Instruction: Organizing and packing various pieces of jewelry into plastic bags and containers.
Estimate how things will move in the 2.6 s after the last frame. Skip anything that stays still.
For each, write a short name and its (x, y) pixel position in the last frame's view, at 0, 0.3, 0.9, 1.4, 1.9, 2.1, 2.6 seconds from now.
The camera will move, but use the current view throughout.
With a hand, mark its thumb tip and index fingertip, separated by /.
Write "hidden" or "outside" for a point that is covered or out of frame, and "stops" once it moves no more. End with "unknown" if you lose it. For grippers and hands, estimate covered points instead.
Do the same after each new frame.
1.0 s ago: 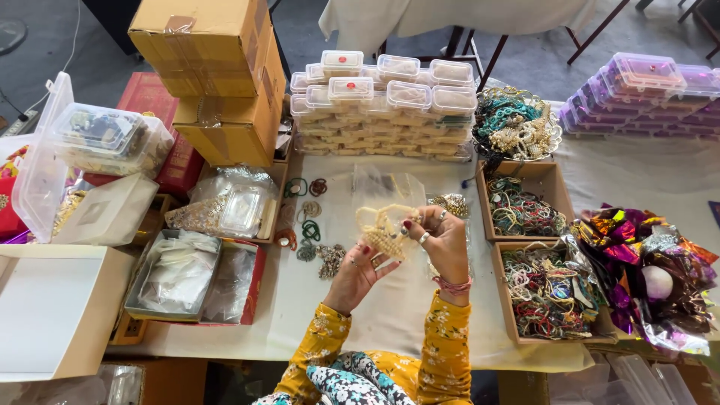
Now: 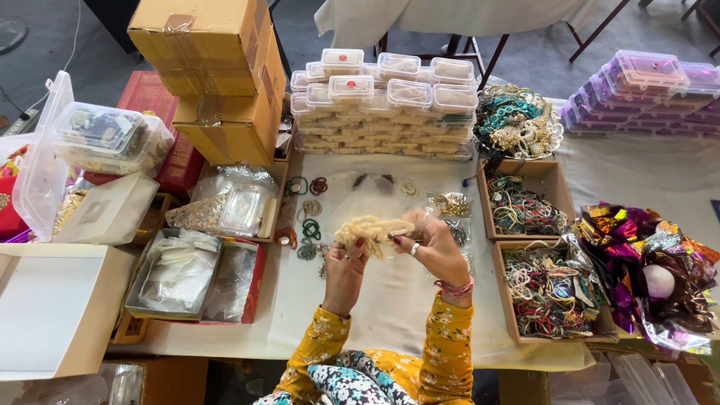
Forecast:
clear plastic bag with cream pearl jewelry: (371, 230) (369, 231) (375, 234) (384, 248) (392, 243) (393, 246) (390, 253)
left hand: (353, 243)/(357, 232) (338, 237)/(356, 228) (354, 240)/(336, 215) (349, 235)/(363, 232) (360, 238)/(346, 225) (365, 245)/(341, 235) (369, 254)/(367, 232)
right hand: (397, 240)/(394, 230) (392, 241)/(394, 232) (405, 231)/(396, 218) (403, 226)/(390, 226) (419, 213)/(421, 198) (419, 212)/(430, 207) (419, 231)/(421, 222)

